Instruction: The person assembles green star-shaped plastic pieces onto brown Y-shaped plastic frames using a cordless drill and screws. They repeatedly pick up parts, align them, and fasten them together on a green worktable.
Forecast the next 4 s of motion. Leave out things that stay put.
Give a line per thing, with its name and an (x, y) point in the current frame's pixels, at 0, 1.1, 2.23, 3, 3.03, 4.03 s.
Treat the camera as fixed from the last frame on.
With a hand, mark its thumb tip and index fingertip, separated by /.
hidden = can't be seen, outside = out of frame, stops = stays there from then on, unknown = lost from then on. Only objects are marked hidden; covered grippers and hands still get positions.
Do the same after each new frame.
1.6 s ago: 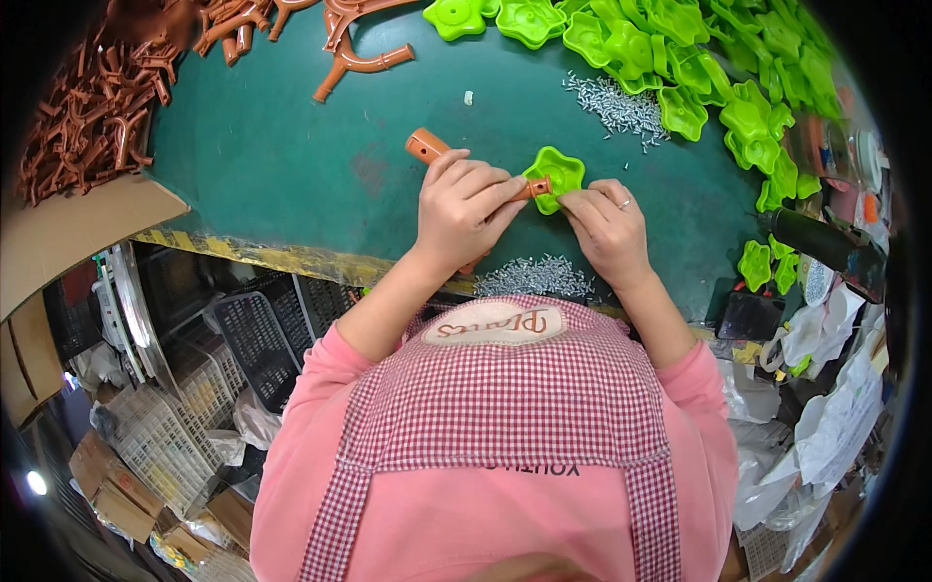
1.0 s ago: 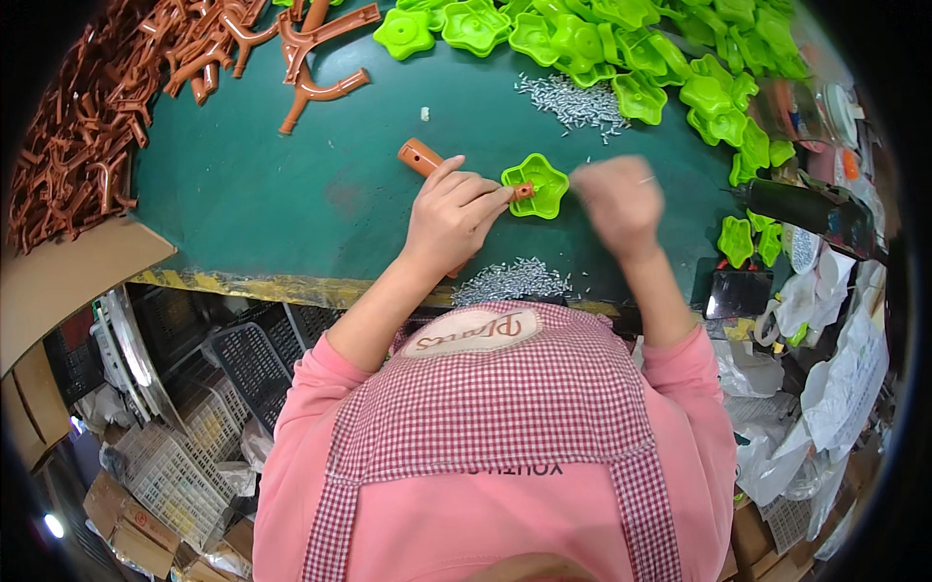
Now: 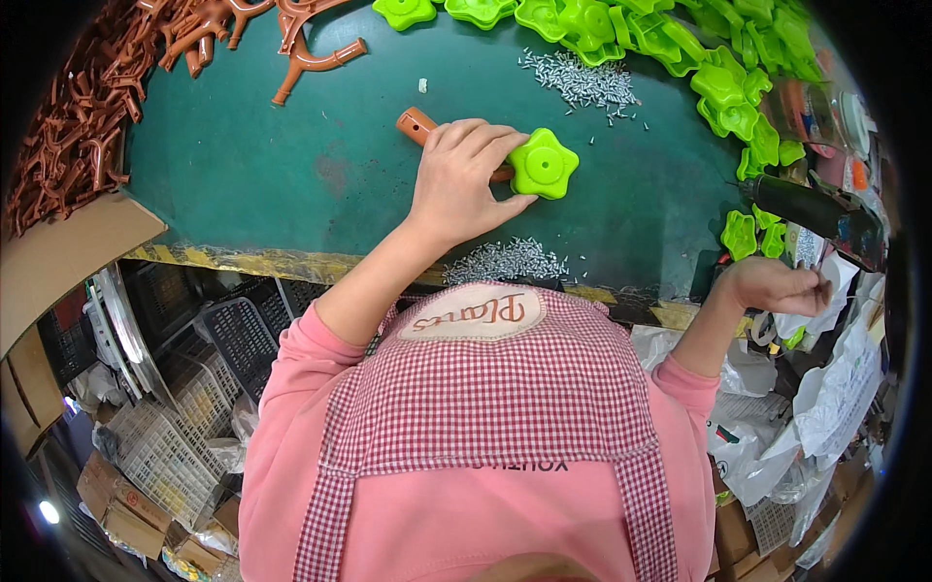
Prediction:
brown Y-shaped plastic frame: (440, 143) (463, 158) (445, 147) (455, 141) (456, 141) (454, 162)
green star-shaped cap: (542, 163) (541, 162) (544, 166) (535, 170) (536, 171) (497, 149)
black electric screwdriver: (818, 215) (705, 300) (674, 237) (602, 181) (616, 167) (676, 298)
left hand: (522, 191)/(524, 138) (534, 234)/(546, 219) (557, 198)/(550, 153) (558, 196)/(545, 138) (557, 195)/(544, 137) (541, 260)/(538, 247)
right hand: (808, 260)/(821, 269) (668, 307)/(696, 186) (670, 273)/(706, 106) (576, 218)/(592, 50) (589, 205)/(617, 40) (657, 322)/(675, 172)

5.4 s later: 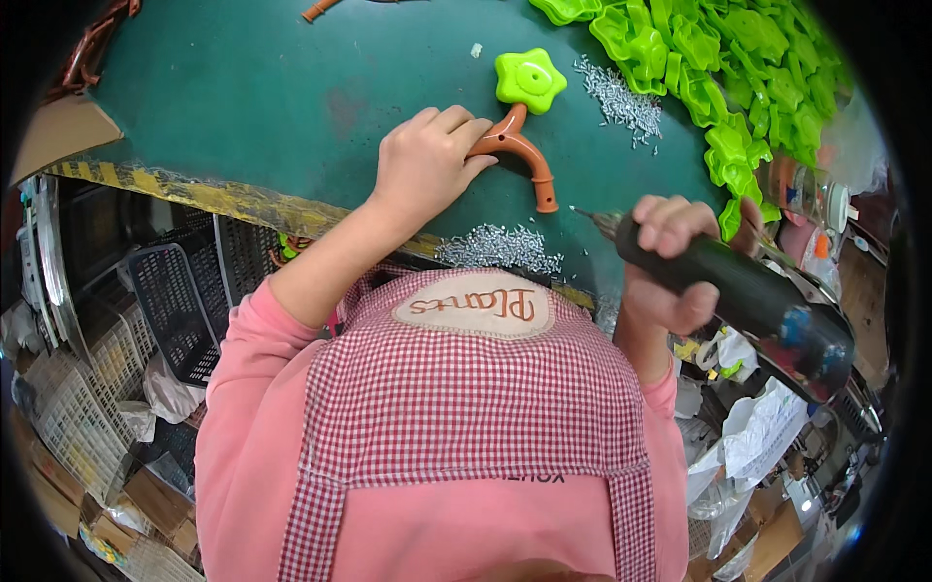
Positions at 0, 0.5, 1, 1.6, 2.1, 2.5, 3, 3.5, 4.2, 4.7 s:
brown Y-shaped plastic frame: (495, 140) (507, 146) (512, 144) (502, 146) (492, 149) (490, 154) (505, 147) (505, 147) (513, 147) (518, 149)
black electric screwdriver: (738, 294) (689, 286) (663, 257) (648, 278) (466, 220) (511, 169) (636, 266) (649, 258) (650, 224) (602, 167)
left hand: (486, 156)/(483, 123) (495, 162)/(494, 134) (503, 201)/(512, 165) (501, 235)/(505, 220) (455, 185)/(450, 156) (455, 180)/(451, 154) (494, 243)/(493, 225) (493, 241)/(492, 228) (499, 184)/(504, 141) (492, 174)/(491, 148)
right hand: (713, 320)/(750, 191) (617, 278)/(676, 185) (619, 274)/(652, 162) (652, 367)/(680, 146) (477, 277)/(484, 102) (478, 215)/(489, 54) (647, 326)/(657, 134) (660, 333)/(689, 127) (642, 284)/(700, 84) (558, 188)/(586, 36)

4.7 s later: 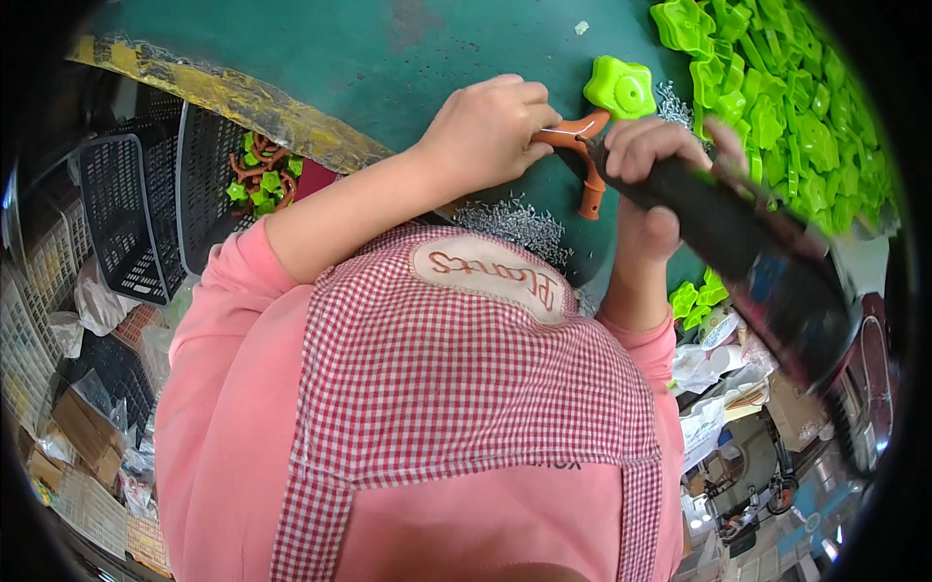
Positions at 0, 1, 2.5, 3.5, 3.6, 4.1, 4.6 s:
brown Y-shaped plastic frame: (575, 134) (178, 231) hidden hidden hidden hidden hidden
green star-shaped cap: (620, 87) (208, 227) hidden hidden hidden hidden hidden
black electric screwdriver: (728, 244) (779, 358) stops
left hand: (538, 147)/(550, 121) (203, 153)/(177, 150) unknown
right hand: (671, 230)/(738, 105) (648, 141)/(690, 124) outside outside outside unknown

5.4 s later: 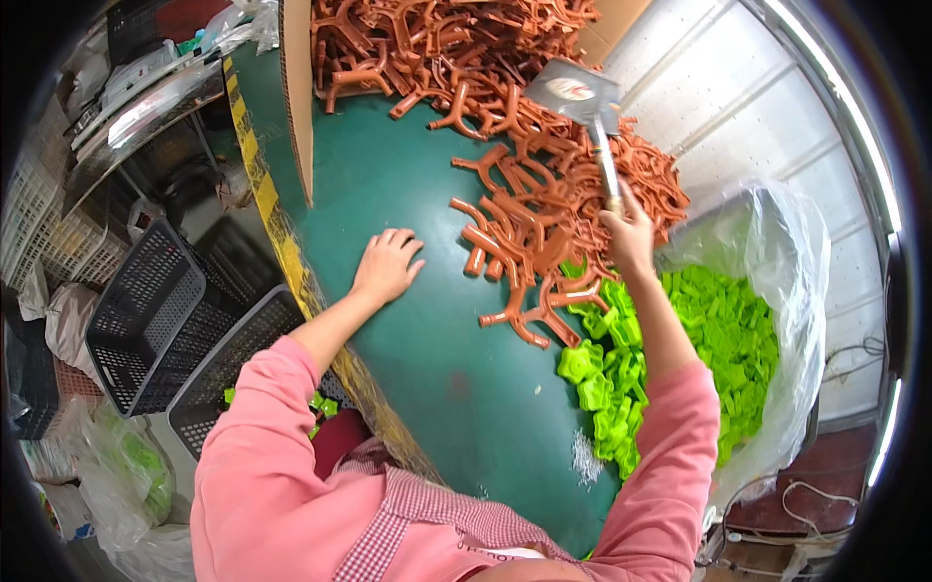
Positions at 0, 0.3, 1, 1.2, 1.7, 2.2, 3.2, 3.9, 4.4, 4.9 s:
metal ladle scoop: (585, 111) (522, 99) (550, 164) (509, 228) (497, 241) (512, 213) (534, 22) (567, 1) (411, 95) (402, 52)
left hand: (420, 263)/(416, 244) (411, 263)/(411, 248) (406, 256)/(409, 240) (395, 248)/(401, 235) (386, 235)/(392, 220) (384, 233)/(389, 216) (379, 248)/(381, 227) (394, 232)/(361, 183) unknown
right hand: (603, 207)/(620, 175) (543, 180)/(554, 149) (553, 316)/(575, 275) (509, 380)/(531, 331) (484, 368)/(504, 327) (481, 330)/(505, 293) (518, 68)/(530, 69) (549, 88)/(562, 80) (460, 204)/(471, 180) (447, 157)/(460, 136)

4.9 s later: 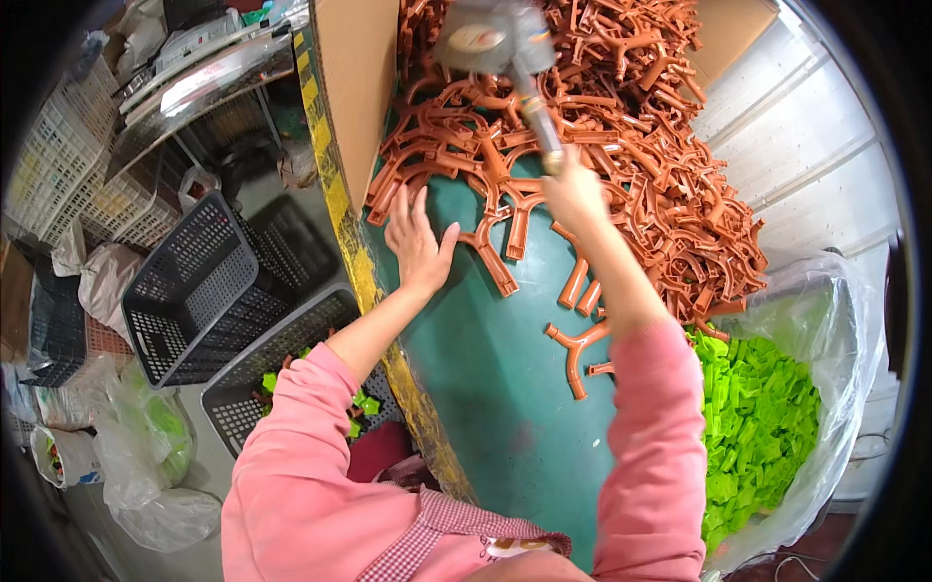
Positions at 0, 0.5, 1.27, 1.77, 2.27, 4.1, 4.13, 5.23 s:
metal ladle scoop: (510, 58) (532, 188) (862, 390) hidden hidden hidden hidden hidden
hollow brown Y-frame half: (485, 247) (485, 247) (485, 247) (485, 247) (541, 344) (510, 408) (510, 408) (541, 393)
left hand: (454, 225)/(415, 188) (440, 219)/(409, 186) (491, 317)/(488, 262) (474, 274)/(455, 228) (480, 322)/(474, 303) (689, 280)/(684, 240) (696, 298)/(696, 257) (535, 396)/(556, 359)
right hand: (550, 186)/(564, 163) (562, 334)/(578, 312) (832, 438)/(827, 443) (738, 387)/(753, 368) (577, 351)/(597, 326) (536, 390)/(547, 367) (536, 390)/(547, 366) (630, 309)/(640, 291)

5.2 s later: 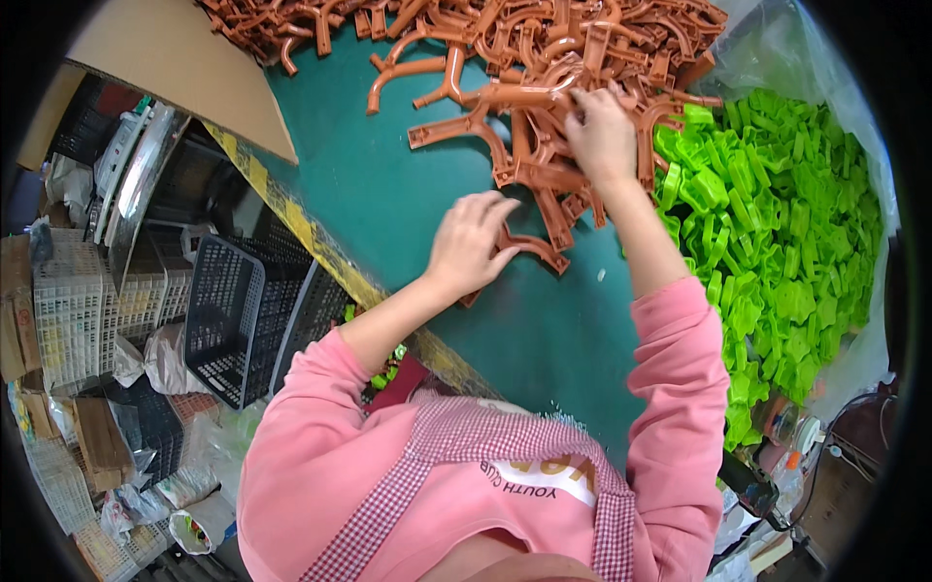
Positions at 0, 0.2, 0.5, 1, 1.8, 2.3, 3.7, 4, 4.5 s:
hollow brown Y-frame half: (510, 244) (505, 266) (502, 316) (509, 316) (510, 347) hidden hidden hidden hidden
glossy brown Y-frame half: (536, 96) (544, 119) (522, 270) (508, 309) (510, 339) (403, 241) stops
hollow brown Y-frame half: hidden hidden hidden (563, 234) (563, 234) (575, 231) (560, 332) (556, 328) hidden
glossy brown Y-frame half: hidden hidden hidden hidden hidden hidden (594, 349) (555, 338) (552, 335)
left hand: (513, 250)/(510, 202) (481, 306)/(485, 266) (455, 325)/(449, 286) (490, 332)/(489, 302) (497, 357)/(502, 327) (412, 243)/(395, 217) (533, 353)/(550, 317) (523, 354)/(535, 326) (522, 352)/(535, 322)
right hand: (573, 115)/(575, 91) (589, 127)/(592, 105) (574, 273)/(579, 249) (534, 323)/(538, 307) (514, 351)/(520, 325) (595, 253)/(604, 231) (625, 326)/(617, 330) (566, 356)/(579, 335) (562, 351)/(573, 337)

